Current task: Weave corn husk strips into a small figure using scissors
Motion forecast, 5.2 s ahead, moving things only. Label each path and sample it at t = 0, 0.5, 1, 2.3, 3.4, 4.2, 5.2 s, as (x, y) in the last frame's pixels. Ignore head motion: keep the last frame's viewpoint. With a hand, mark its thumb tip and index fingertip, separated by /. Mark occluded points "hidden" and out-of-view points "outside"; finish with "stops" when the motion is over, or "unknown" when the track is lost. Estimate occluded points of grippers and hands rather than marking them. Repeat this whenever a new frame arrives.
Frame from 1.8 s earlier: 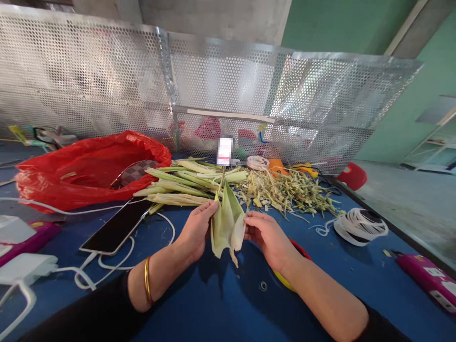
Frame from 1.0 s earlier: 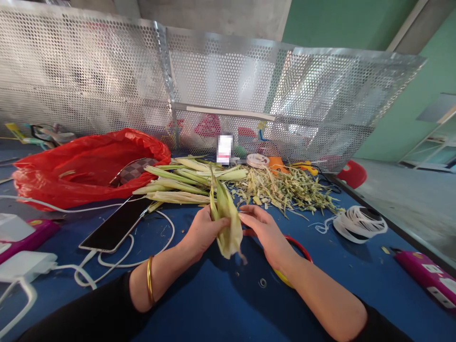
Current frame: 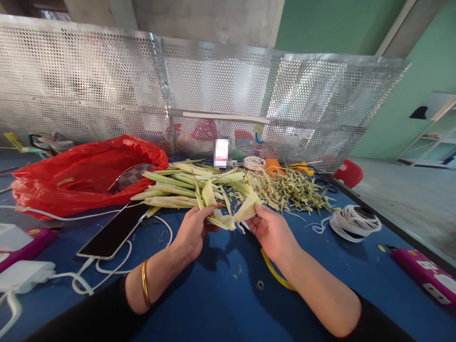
pale green corn husk leaf: (247, 206) (277, 190) (262, 200) (232, 229) (215, 228) (223, 239) (223, 239)
layered bunch of corn husks: (212, 205) (191, 195) hidden (166, 185) stops
scissors with red and yellow handles: (268, 255) (268, 255) (268, 255) (268, 255) (286, 234) (275, 246) (275, 247)
left hand: (217, 208)/(220, 206) (201, 194)/(203, 194) unknown
right hand: (253, 204)/(254, 204) (275, 191)/(281, 194) (266, 197)/(264, 190) (255, 217)/(257, 227) (278, 244)/(271, 221) (266, 251)/(262, 232) (265, 251)/(261, 236)

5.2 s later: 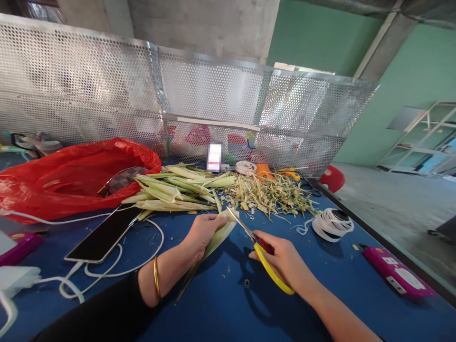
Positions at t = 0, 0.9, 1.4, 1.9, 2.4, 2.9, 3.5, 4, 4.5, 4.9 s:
pale green corn husk leaf: (214, 241) (212, 236) (217, 236) (225, 249) (225, 214) (232, 222) (231, 212) (226, 208) (226, 212) (226, 213)
left hand: (232, 218)/(230, 223) (233, 217)/(230, 222) (230, 222)/(222, 234) (230, 238)/(227, 240) (236, 220)/(234, 221) (239, 228)/(236, 228) (237, 224)/(238, 223) (233, 222)/(235, 219) (237, 224)/(237, 224) (239, 226)/(239, 228)
right hand: (252, 252)/(249, 238) (265, 239)/(263, 234) (233, 223)/(235, 228) (232, 240)/(238, 244) (230, 223)/(236, 228) (234, 228)/(231, 225) (233, 224)/(238, 226) (235, 220)/(236, 226) (233, 223)/(237, 230) (234, 225)/(234, 232)

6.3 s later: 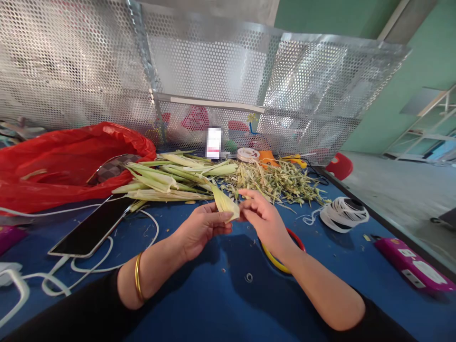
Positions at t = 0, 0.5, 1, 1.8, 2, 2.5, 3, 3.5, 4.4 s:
pale green corn husk leaf: (225, 203) (249, 207) (223, 240) (224, 264) (224, 264) (224, 265) (221, 259) (219, 260) (217, 251)
left hand: (236, 216)/(236, 211) (234, 208)/(222, 196) (238, 214)/(233, 224) (236, 217)/(236, 225) (235, 214)/(235, 223) (234, 211)/(230, 227) (234, 212)/(228, 227) (231, 211)/(227, 227) (229, 211)/(220, 227)
right hand: (242, 211)/(235, 202) (270, 197)/(269, 198) (245, 207)/(245, 212) (237, 218)/(240, 222) (238, 217)/(239, 221) (239, 216)/(239, 222) (235, 217)/(239, 222) (237, 220)/(239, 226) (228, 221)/(236, 224)

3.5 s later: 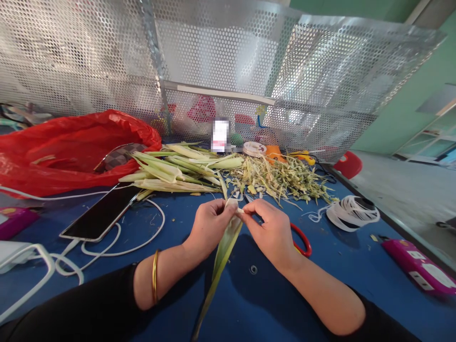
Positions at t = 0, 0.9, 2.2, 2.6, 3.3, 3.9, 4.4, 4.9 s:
pale green corn husk leaf: (224, 251) (222, 242) (227, 227) (226, 230) (235, 214) (232, 211) (231, 210) (232, 199)
narrow corn husk strip: hidden hidden hidden (248, 207) (256, 192) (251, 196) (251, 205) (243, 199)
left hand: (237, 204)/(232, 219) (235, 204)/(226, 219) (236, 204)/(233, 218) (237, 204)/(231, 218) (238, 213)/(233, 222) (242, 208)/(240, 213) (241, 205)/(239, 214) (233, 205)/(227, 218)
right hand: (243, 213)/(245, 219) (235, 213)/(242, 217) (236, 211)/(242, 214) (239, 213)/(241, 218) (238, 208)/(247, 215) (242, 207)/(248, 215) (244, 208)/(242, 212) (233, 211)/(238, 219)

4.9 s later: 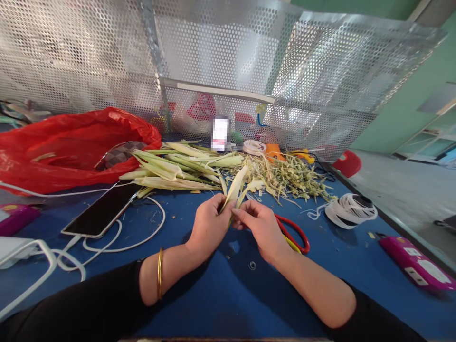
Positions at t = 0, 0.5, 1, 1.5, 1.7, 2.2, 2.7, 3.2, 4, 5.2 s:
pale green corn husk leaf: (232, 197) (233, 197) (246, 194) (233, 198) (231, 197) (232, 189) (215, 187) (221, 189) (242, 241) (233, 258)
narrow corn husk strip: (242, 197) (247, 195) (248, 194) (249, 194) (253, 196) (263, 195) (285, 194) (277, 188) (285, 197) (285, 197)
left hand: (232, 203)/(227, 215) (237, 204)/(233, 213) (239, 209)/(235, 219) (238, 203)/(236, 213) (236, 202)/(232, 213) (231, 199)/(225, 213) (220, 190)/(217, 202) (227, 193)/(223, 205) (254, 216)/(243, 213) (244, 210)/(244, 219)
right hand: (233, 208)/(238, 216) (238, 206)/(243, 215) (240, 203)/(243, 209) (238, 209)/(245, 214) (240, 208)/(245, 215) (233, 212)/(236, 216) (244, 231)/(244, 235) (292, 197)/(289, 203) (251, 204)/(258, 212) (245, 210)/(248, 214)

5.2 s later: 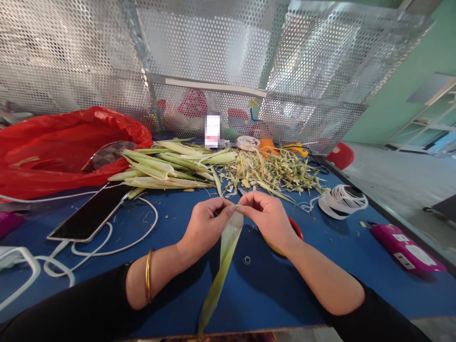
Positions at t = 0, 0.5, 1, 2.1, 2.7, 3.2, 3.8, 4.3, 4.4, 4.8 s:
pale green corn husk leaf: (226, 255) (231, 260) (229, 258) (229, 247) (227, 240) (218, 240) (216, 231) (211, 220) (212, 218) (233, 206)
left hand: (235, 207)/(237, 216) (237, 207)/(238, 218) (235, 207)/(236, 215) (239, 204)/(234, 217) (244, 207)/(242, 216) (232, 202)/(231, 211) (225, 195)/(220, 207) (221, 189)/(216, 198) (223, 187)/(218, 199) (244, 209)/(239, 216)
right hand: (237, 207)/(240, 210) (240, 208)/(242, 213) (240, 207)/(241, 212) (244, 203)/(245, 207) (247, 200)/(247, 204) (237, 209)/(240, 209) (233, 214)/(236, 215) (233, 224)/(231, 228) (236, 222)/(233, 226) (251, 198)/(251, 199)

